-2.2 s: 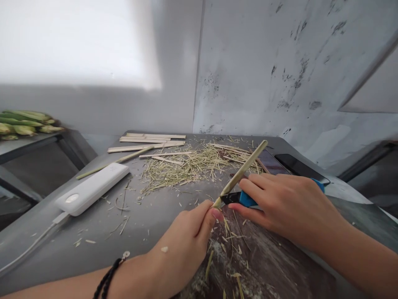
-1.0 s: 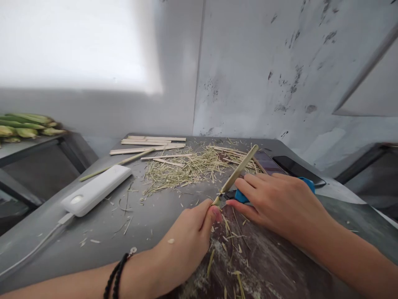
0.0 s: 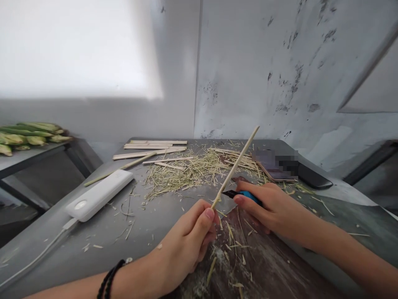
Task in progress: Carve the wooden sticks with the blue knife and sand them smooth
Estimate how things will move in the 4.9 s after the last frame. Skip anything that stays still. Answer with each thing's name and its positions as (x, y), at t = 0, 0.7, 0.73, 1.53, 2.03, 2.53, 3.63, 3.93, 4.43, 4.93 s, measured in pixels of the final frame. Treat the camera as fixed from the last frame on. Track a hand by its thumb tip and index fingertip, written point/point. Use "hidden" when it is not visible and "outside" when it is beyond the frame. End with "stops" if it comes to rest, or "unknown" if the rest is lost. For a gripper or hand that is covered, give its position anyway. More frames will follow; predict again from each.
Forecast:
flat bamboo stick: (231, 174) (223, 181) (223, 181) (227, 183) (229, 184) hidden (229, 172) (228, 174) (229, 181) (226, 178)
blue utility knife: (250, 198) (238, 197) (239, 197) (242, 196) (243, 197) (242, 207) (243, 202) (243, 206) (257, 185) (241, 203)
right hand: (231, 197)/(241, 208) (220, 194)/(238, 210) (220, 194)/(238, 210) (223, 200)/(247, 211) (226, 205)/(250, 216) (227, 212)/(249, 221) (230, 209)/(228, 201) (227, 213)/(234, 204) (241, 191)/(249, 185) (226, 209)/(236, 204)

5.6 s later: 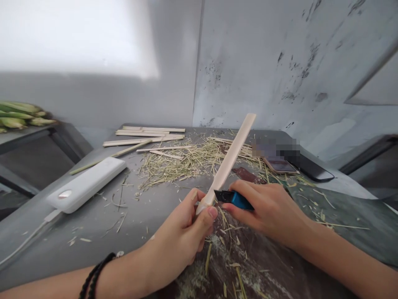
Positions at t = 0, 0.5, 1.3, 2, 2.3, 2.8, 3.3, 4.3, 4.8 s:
flat bamboo stick: (225, 169) (227, 169) (223, 171) (224, 168) (222, 167) (212, 163) (221, 163) stops
blue utility knife: (241, 201) (242, 201) (253, 189) (263, 179) (238, 201) (292, 157) (237, 197) (240, 196) (239, 204)
left hand: (221, 204)/(209, 218) (219, 204)/(209, 223) (219, 204)/(208, 224) (219, 204)/(208, 223) (219, 203)/(210, 221) (213, 200)/(207, 221) (215, 201)/(209, 220) (220, 200)/(208, 223) (218, 204)/(208, 222)
right hand: (225, 206)/(234, 199) (227, 205)/(238, 197) (237, 193)/(247, 183) (243, 184)/(252, 174) (222, 209)/(233, 196) (253, 171)/(268, 162) (220, 204)/(229, 190) (223, 203)/(231, 190) (226, 213)/(232, 195)

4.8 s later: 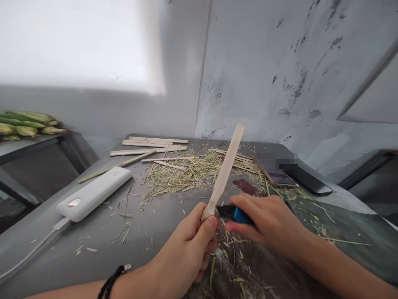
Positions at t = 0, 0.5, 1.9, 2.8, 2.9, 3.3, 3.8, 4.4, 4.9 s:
flat bamboo stick: (223, 176) (226, 178) (233, 182) (230, 183) (228, 181) (222, 189) (223, 175) stops
blue utility knife: (241, 216) (243, 218) (244, 216) (279, 196) (272, 196) (253, 204) (238, 218) stops
left hand: (222, 214)/(213, 233) (211, 220)/(208, 239) (215, 217)/(209, 248) (219, 221)/(214, 251) (216, 217)/(215, 246) (224, 217)/(220, 226) (226, 221)/(219, 224) (222, 216)/(218, 226) (223, 211)/(215, 226)
right hand: (230, 224)/(235, 206) (228, 232)/(233, 211) (230, 224)/(242, 208) (252, 196)/(262, 185) (248, 201)/(255, 189) (230, 210)/(233, 197) (225, 225)/(223, 209) (225, 225)/(229, 216) (225, 219)/(234, 213)

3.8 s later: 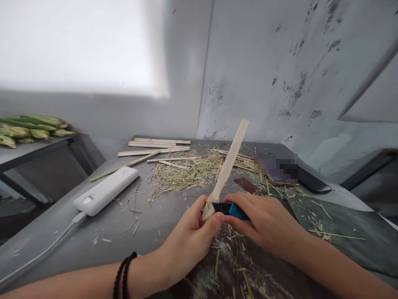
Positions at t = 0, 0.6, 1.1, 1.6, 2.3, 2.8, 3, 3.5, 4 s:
flat bamboo stick: (225, 173) (226, 174) (226, 174) (227, 173) (227, 172) (230, 176) (234, 170) (228, 170) (229, 176)
left hand: (227, 213)/(221, 216) (224, 209)/(220, 219) (225, 205)/(217, 219) unknown
right hand: (227, 217)/(225, 204) (227, 218)/(230, 210) (226, 213)/(235, 208) (227, 209)/(239, 210) (227, 214)/(237, 215) (230, 210)/(244, 215) (231, 211)/(242, 209) (222, 219)/(228, 214) (225, 216)/(235, 217)

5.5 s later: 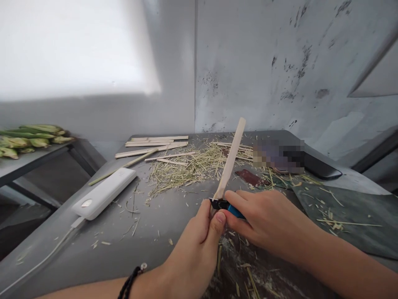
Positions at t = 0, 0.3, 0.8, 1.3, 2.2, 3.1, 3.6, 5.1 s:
flat bamboo stick: (226, 173) (229, 176) (230, 176) (233, 178) (233, 175) (234, 174) (231, 174) (238, 174)
left hand: (226, 211)/(227, 219) (226, 209)/(226, 223) (229, 211)/(228, 223) (228, 212)/(227, 226) (231, 213)/(222, 228) (230, 209)/(220, 231) stops
right hand: (225, 212)/(228, 209) (226, 212)/(225, 205) (228, 214)/(233, 212) (228, 214)/(233, 212) (230, 215)/(240, 216) (230, 209)/(239, 209) (227, 213)/(237, 212) (235, 213)/(242, 212)

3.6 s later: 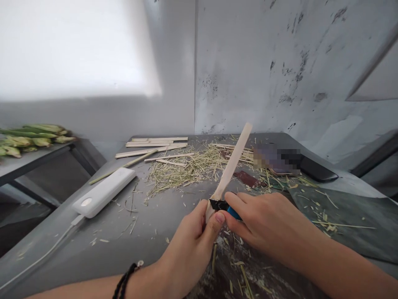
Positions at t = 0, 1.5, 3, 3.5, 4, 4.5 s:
flat bamboo stick: (227, 174) (233, 175) (206, 167) (208, 169) (215, 170) (226, 173)
blue utility knife: (234, 212) (236, 214) (227, 204) (224, 203) (228, 207) (236, 208)
left hand: (224, 212)/(215, 230) (226, 211)/(215, 231) (214, 202)/(212, 209) (213, 201)/(210, 215) (227, 204)/(217, 215) (234, 211)/(215, 226)
right hand: (223, 213)/(232, 213) (229, 212)/(237, 212) (215, 211)/(220, 201) (213, 207)/(230, 208) (222, 204)/(234, 209) (227, 209)/(241, 207)

